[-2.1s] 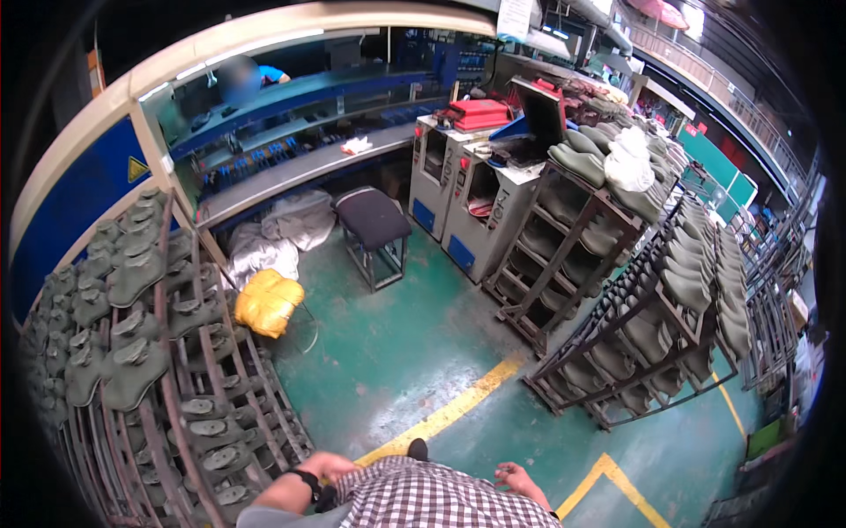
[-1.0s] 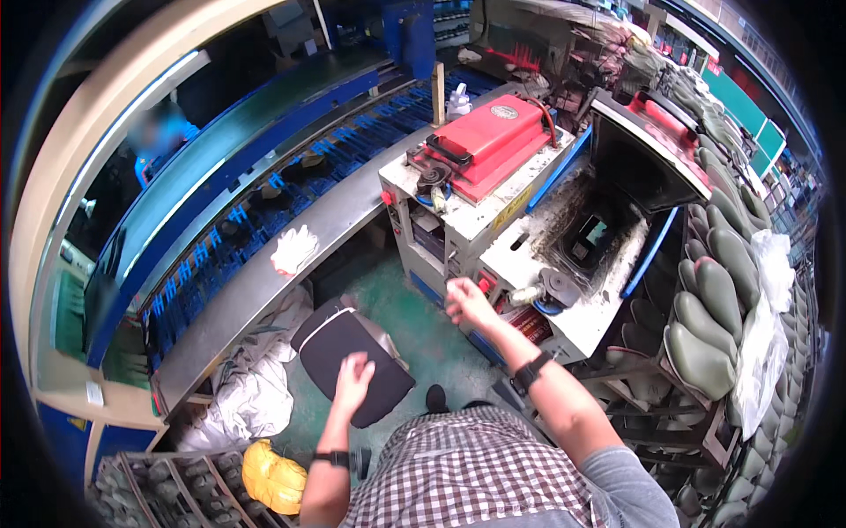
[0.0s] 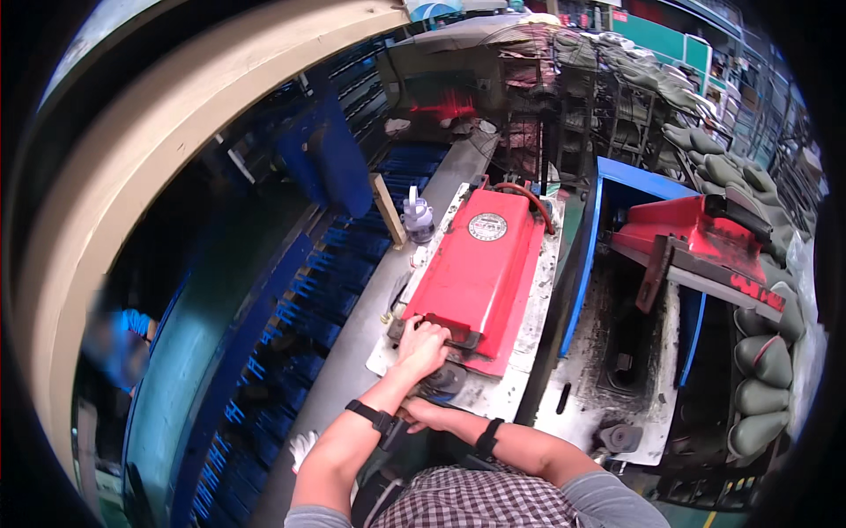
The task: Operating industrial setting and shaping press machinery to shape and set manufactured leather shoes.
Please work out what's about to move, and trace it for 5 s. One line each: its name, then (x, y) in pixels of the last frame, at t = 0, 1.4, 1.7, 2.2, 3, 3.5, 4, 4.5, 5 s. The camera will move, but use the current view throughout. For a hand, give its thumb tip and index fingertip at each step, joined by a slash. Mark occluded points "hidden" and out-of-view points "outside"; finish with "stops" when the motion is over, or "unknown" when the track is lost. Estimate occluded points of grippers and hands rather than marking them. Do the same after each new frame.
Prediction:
red press lid with grey round label: (476, 271) hidden hidden hidden hidden hidden (449, 201) stops
locking lever with brass-coloured handle: (426, 393) (400, 379) stops
white knit glove with orange cuff: (304, 449) (304, 449) (304, 449) (326, 470) (344, 332) (373, 355) (342, 366) (357, 345) (345, 343)
left hand: (445, 347)/(443, 339) (392, 387)/(400, 395) (394, 404)/(390, 409) (314, 483)/(298, 484) (335, 373)/(331, 362) (396, 373)/(389, 363) (388, 386)/(379, 370) (381, 392)/(378, 366) (339, 345)/(357, 331)
right hand: (390, 397)/(390, 412) (496, 428)/(495, 429) (491, 433)/(491, 436) (481, 434)/(484, 435) (345, 381)/(354, 366) (401, 372)/(404, 370) (395, 369)/(395, 362) (372, 374)/(374, 371) (354, 391)/(354, 388)

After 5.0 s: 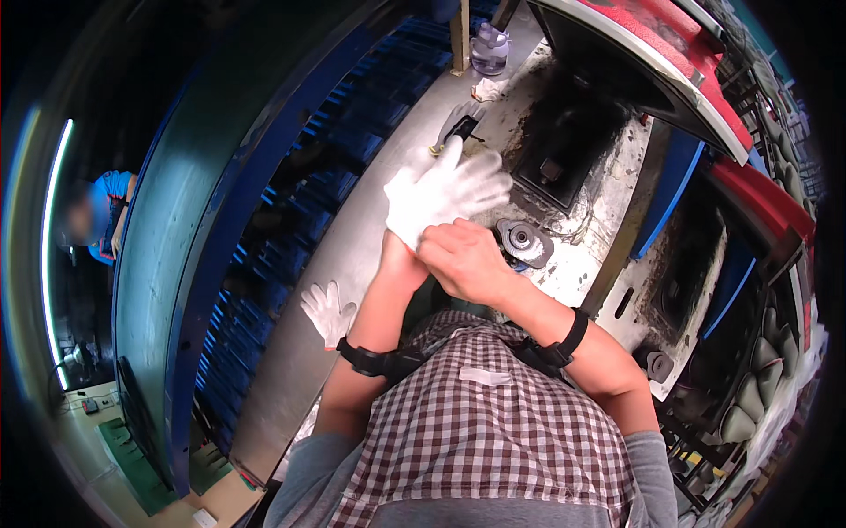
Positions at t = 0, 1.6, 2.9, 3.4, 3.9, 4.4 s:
white knit glove with orange cuff: (328, 314) (328, 314) (469, 227) (488, 184) (524, 174) (563, 170)
left hand: (403, 187)/(426, 169) (293, 292)/(275, 282) (473, 219)/(464, 209) (495, 201)/(496, 192) (513, 183)/(513, 168) (574, 236)/(580, 225)
right hand: (425, 260)/(431, 259) (458, 258)/(452, 252) (480, 224)/(487, 222) (490, 227)/(484, 208) (511, 216)/(506, 190) (562, 139)/(516, 133)

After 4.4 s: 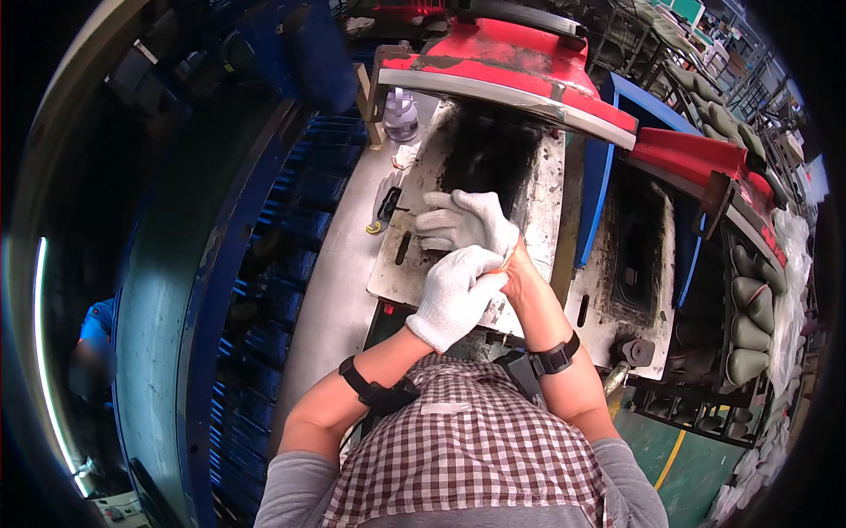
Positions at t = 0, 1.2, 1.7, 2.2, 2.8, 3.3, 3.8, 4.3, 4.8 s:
red press lid with grey round label: (509, 73) (509, 73) (509, 73) (509, 73) (509, 73) (509, 73) (536, 118) (500, 180) (499, 184)
locking lever with brass-coloured handle: (437, 317) (437, 317) (437, 317) (437, 317) (437, 317) (437, 317) (437, 317) (434, 317) (489, 317)
dark leather shoe: hidden hidden (262, 247) (263, 260) (460, 171) (494, 174) (500, 191) hidden hidden
left hand: (495, 276)/(497, 265) (309, 239)/(314, 238) (262, 232)/(277, 233) (250, 268)/(259, 257) (377, 207)/(363, 174) (370, 83)/(332, 18) (572, 69)/(557, 56) (490, 265)/(477, 253) (487, 267)/(472, 256)
right hand: (462, 195)/(425, 201) (518, 226)/(520, 212) (571, 339)/(572, 329) (520, 291)/(520, 279) (442, 214)/(462, 179) (465, 197)/(494, 171) (513, 327)/(509, 331) (427, 316)/(402, 312) (490, 333)/(486, 331)

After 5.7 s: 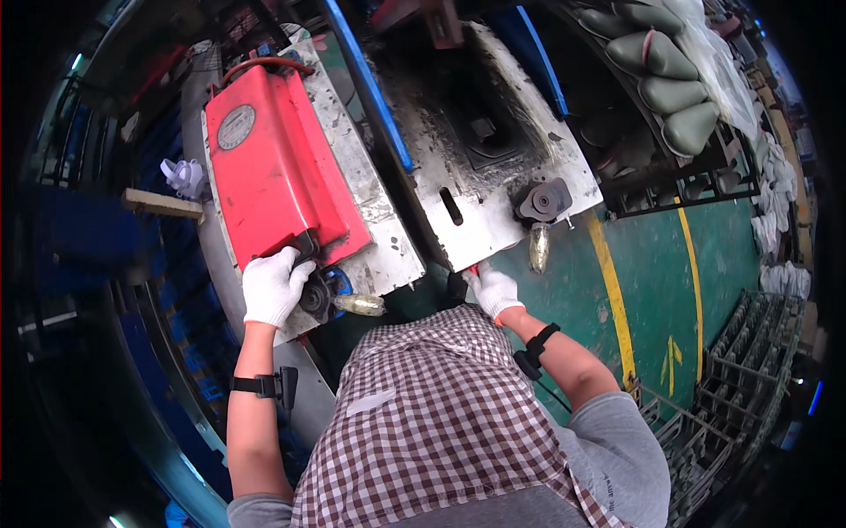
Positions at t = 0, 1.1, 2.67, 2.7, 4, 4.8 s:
red press lid with white round label: (416, 16) (416, 16) (416, 16) (416, 16) (473, 86) (471, 82)
locking lever with brass-coloured handle: (538, 244) (538, 244) (538, 244) (538, 244) (561, 241) (542, 204)
dark leather shoe: hidden (238, 397) (468, 79) (468, 78) hidden hidden
left hand: (309, 264)/(295, 264) (221, 398)/(235, 390) outside outside (511, 198)/(535, 181) (309, 260)/(300, 251)
right hand: (466, 273)/(477, 272) (507, 288)/(511, 287) (461, 120)/(468, 83) (463, 121)/(470, 85) (579, 231)/(553, 240) (559, 180)/(563, 181)

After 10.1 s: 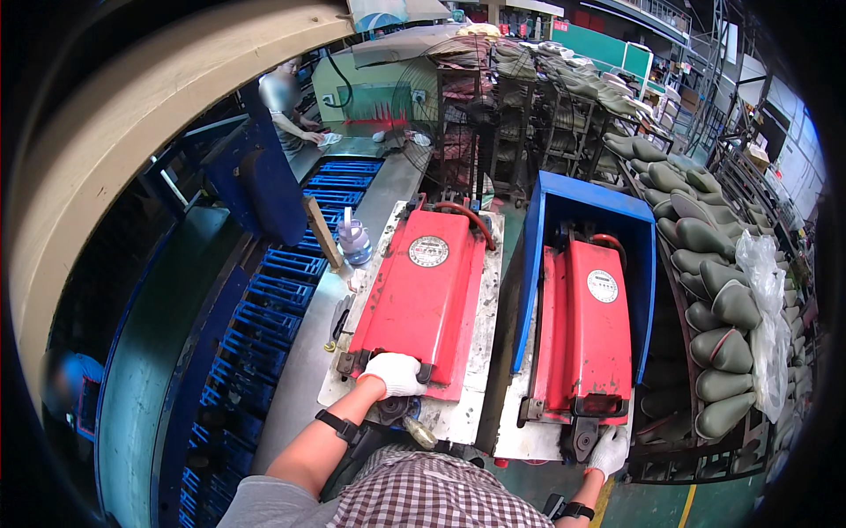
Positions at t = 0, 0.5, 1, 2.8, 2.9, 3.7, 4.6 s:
right hand: (614, 426)/(619, 427) (615, 426)/(618, 429) (614, 426)/(616, 430) (615, 427)/(616, 431) (615, 428)/(616, 431) (617, 430)/(619, 433) (413, 425)/(417, 432)

